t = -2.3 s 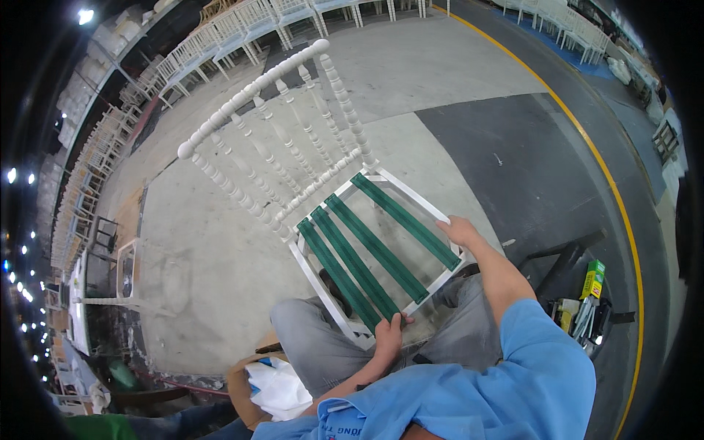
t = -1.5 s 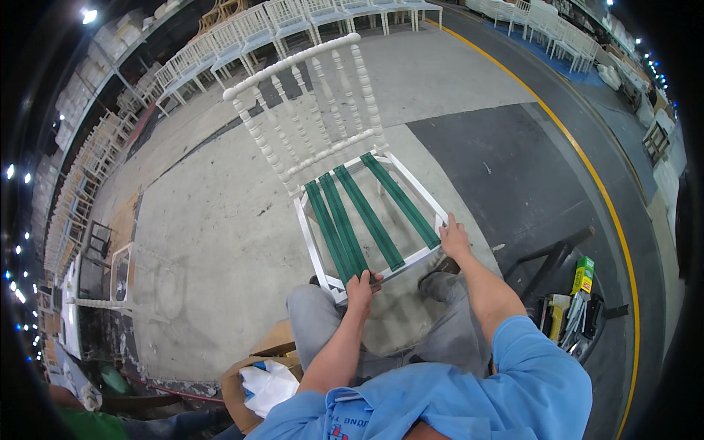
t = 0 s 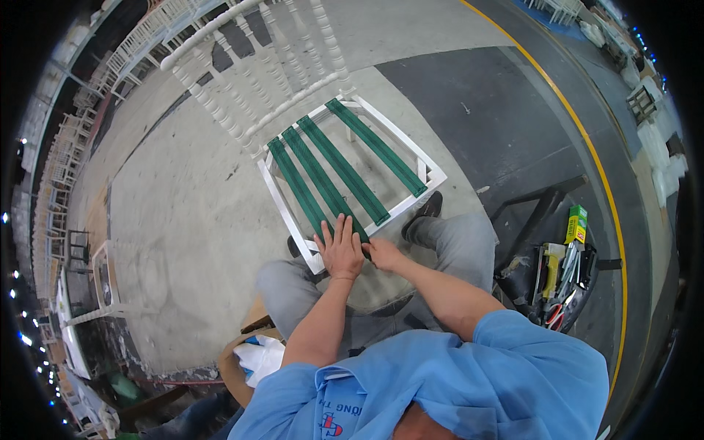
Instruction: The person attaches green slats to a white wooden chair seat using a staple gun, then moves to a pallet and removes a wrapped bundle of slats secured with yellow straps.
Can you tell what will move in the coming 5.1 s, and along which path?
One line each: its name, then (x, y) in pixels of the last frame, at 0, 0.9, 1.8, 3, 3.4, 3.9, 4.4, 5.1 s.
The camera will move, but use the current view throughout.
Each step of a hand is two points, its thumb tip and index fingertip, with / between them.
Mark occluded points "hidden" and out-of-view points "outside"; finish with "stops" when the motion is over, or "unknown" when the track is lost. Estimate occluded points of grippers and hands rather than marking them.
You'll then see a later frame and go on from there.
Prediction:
green webbing strap: (323, 183) (322, 195) (329, 197) (320, 191) (323, 191) (327, 188) (342, 184) (343, 181)
yellow staple gun: (551, 267) (551, 267) (551, 267) (551, 267) (551, 262) (544, 232) (396, 231) (394, 235)
left hand: (353, 236)/(345, 217) (365, 256)/(359, 256) (375, 253)/(371, 253) (370, 248)/(371, 245) (366, 242)/(369, 247) (371, 243)/(367, 241) (380, 242)/(371, 234) (383, 242)/(374, 233)
right hand: (360, 247)/(364, 253) (370, 259)/(367, 255) (377, 261)/(380, 262) (375, 257)/(374, 251) (547, 264)/(558, 258) (529, 232)/(534, 222) (372, 237)/(382, 235) (368, 242)/(377, 236)

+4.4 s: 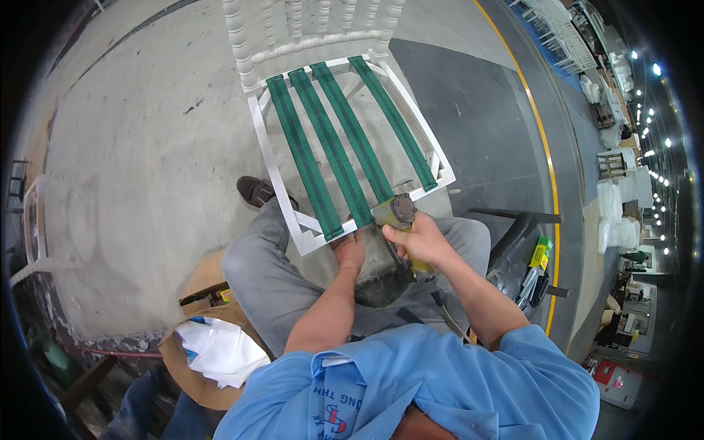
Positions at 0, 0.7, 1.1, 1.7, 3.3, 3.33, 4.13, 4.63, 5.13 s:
green webbing strap: (332, 148) (335, 146) (335, 148) (330, 144) (313, 145) (317, 143) (330, 147) (325, 147) (331, 144)
yellow staple gun: (403, 225) (396, 229) (414, 223) (413, 225) (536, 249) (543, 260) (507, 286) stops
red-handled scissors: (517, 320) (517, 320) (517, 320) (517, 320) (517, 320) (517, 320) (502, 320) (524, 291) (398, 217)
left hand: (361, 225)/(349, 212) (364, 225)/(353, 212) (371, 228)/(372, 229) (355, 203)/(353, 193) (355, 211)/(342, 187) (352, 211)/(339, 187) (354, 198)/(347, 196) (351, 203)/(347, 199) (352, 210)/(349, 201)
right hand: (384, 228)/(389, 227) (376, 233)/(381, 226) (397, 225)/(398, 222) (394, 226)/(398, 225) (522, 244)/(517, 244) (534, 249)/(529, 250) (503, 318)/(514, 319) (517, 283)/(529, 272) (396, 227)/(388, 206)

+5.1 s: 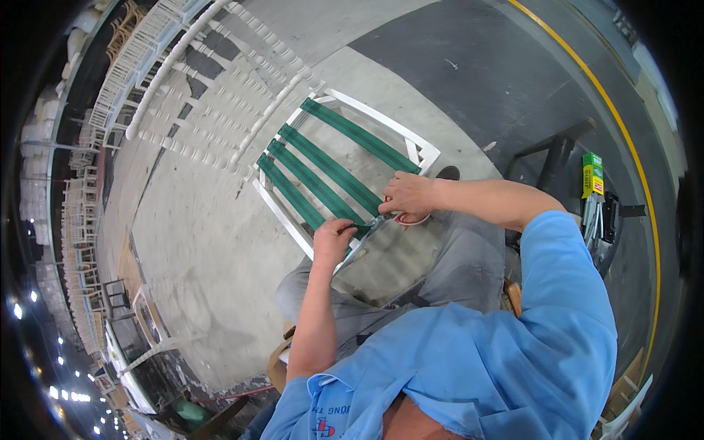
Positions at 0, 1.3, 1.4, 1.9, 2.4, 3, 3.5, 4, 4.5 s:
white wooden chair: (303, 148) (303, 148) (303, 148) (303, 148) (303, 148) (303, 148) (303, 148) (312, 144) (313, 117)
green webbing strap: (316, 186) (312, 190) (312, 190) (312, 190) (312, 190) (312, 190) (312, 190) (321, 189) (298, 150)
red-handled scissors: (398, 217) (441, 182) (457, 184) (588, 245) (584, 260) (581, 272) hidden hidden hidden
green webbing offcut: (354, 229) (326, 382) (317, 375) (284, 330) hidden hidden hidden hidden hidden
left hand: (354, 229)/(351, 222) (319, 383)/(318, 381) (311, 376)/(311, 374) (282, 334)/(281, 332) (282, 305)/(282, 297) (388, 204)/(383, 199) (359, 227)/(340, 216) (303, 237)/(299, 238) (279, 225)/(263, 213)
right hand: (402, 225)/(386, 211) (444, 152)/(448, 142) (463, 148)/(465, 139) (599, 190)/(599, 194) (614, 243)/(617, 248) (579, 269)/(583, 273) (522, 173)/(525, 160) (408, 148)/(415, 149) (396, 112)/(407, 88)

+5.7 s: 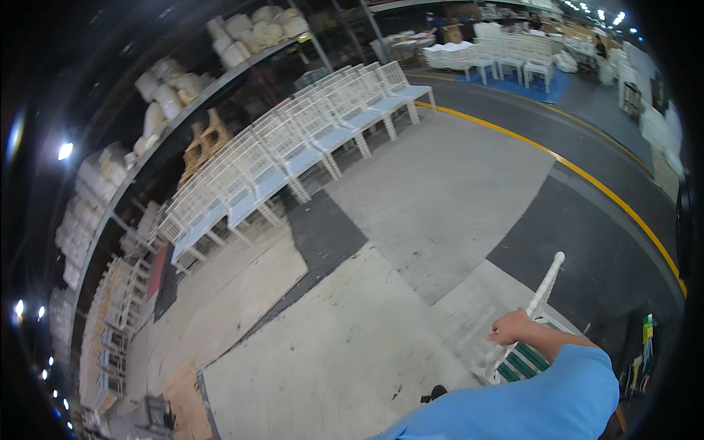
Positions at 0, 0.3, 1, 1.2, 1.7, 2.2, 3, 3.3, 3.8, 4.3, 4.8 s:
white wooden chair: (528, 335) (535, 325) (531, 303) hidden hidden hidden hidden hidden hidden hidden hidden
left hand: (370, 406)/(366, 405) (337, 344)/(338, 348) (368, 189)/(369, 190) (366, 199)/(365, 204) (380, 139)/(379, 143) (406, 107)/(406, 112) (425, 69)/(425, 72) (429, 66)/(430, 69) (413, 59)/(413, 60) (398, 58)/(398, 60) (374, 61)/(373, 62)
right hand: (487, 338)/(495, 332) (487, 337)/(497, 333) (458, 277)/(460, 285) (471, 200)/(475, 204) (461, 150)/(462, 154) (473, 109)/(474, 112) (465, 84)/(465, 85) (468, 61)/(469, 62) (447, 67)/(449, 69) (429, 57)/(429, 58) (400, 58)/(400, 60)

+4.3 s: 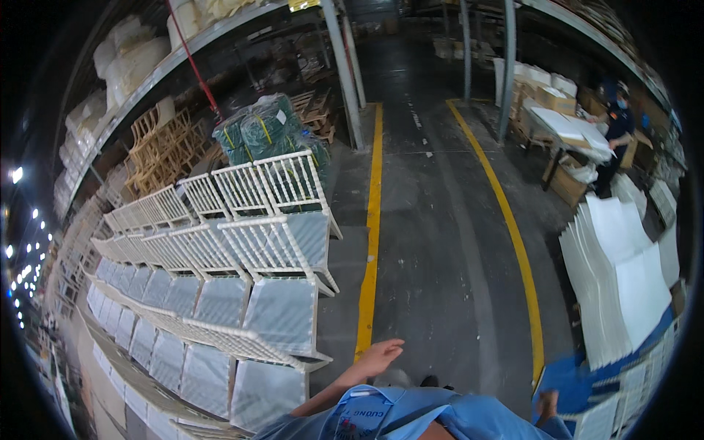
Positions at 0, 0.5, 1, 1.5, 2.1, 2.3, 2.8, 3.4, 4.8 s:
yellow packing strap: hidden hidden (265, 97) (265, 97) (257, 91) (256, 93) (253, 93) (252, 96) (248, 107)
left hand: (401, 349)/(402, 342) (360, 207)/(359, 205) (324, 143)/(323, 142) (269, 119)/(265, 120) (254, 124)/(250, 127) (254, 125)/(252, 127) (254, 124)/(249, 123) (251, 117)/(249, 116) (252, 117)/(251, 119)
right hand: (534, 386)/(531, 388) (487, 238)/(481, 240) (445, 177)/(446, 185) (340, 108)/(339, 108) (279, 108)/(276, 108) (269, 110)/(266, 110) (265, 110)/(262, 109) (253, 111)/(251, 112) (249, 118)/(248, 119)

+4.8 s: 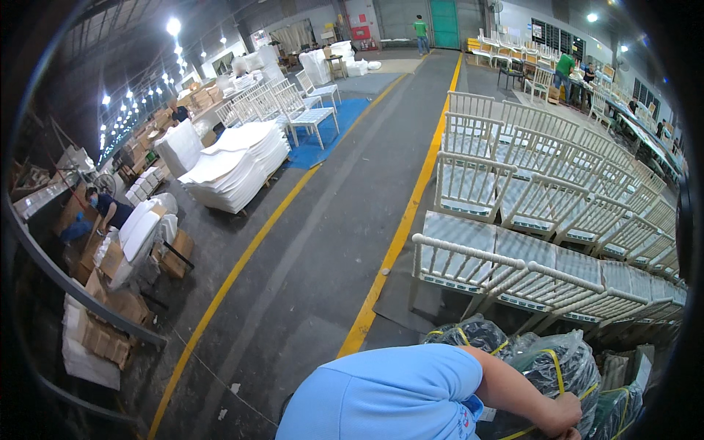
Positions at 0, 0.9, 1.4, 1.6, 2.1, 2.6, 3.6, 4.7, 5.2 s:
yellow packing strap: (584, 393) (585, 395) (585, 396) (584, 407) (590, 419) (587, 422) (587, 423) (584, 428) (581, 409)
left hand: (560, 433)/(562, 428) (548, 436)/(560, 427) (554, 426)/(559, 421) (559, 430)/(563, 425) (567, 408)/(574, 404) (565, 402)/(571, 401) (567, 404)/(569, 397) (557, 413)/(561, 408) (575, 313)/(565, 312)
right hand: (567, 429)/(569, 428) (567, 430)/(575, 425) (573, 424)/(576, 418) (570, 426)/(570, 421) (569, 412)/(568, 410) (566, 410)/(566, 408) (567, 408)/(569, 402) (565, 417)/(566, 416) (568, 411)/(566, 410)

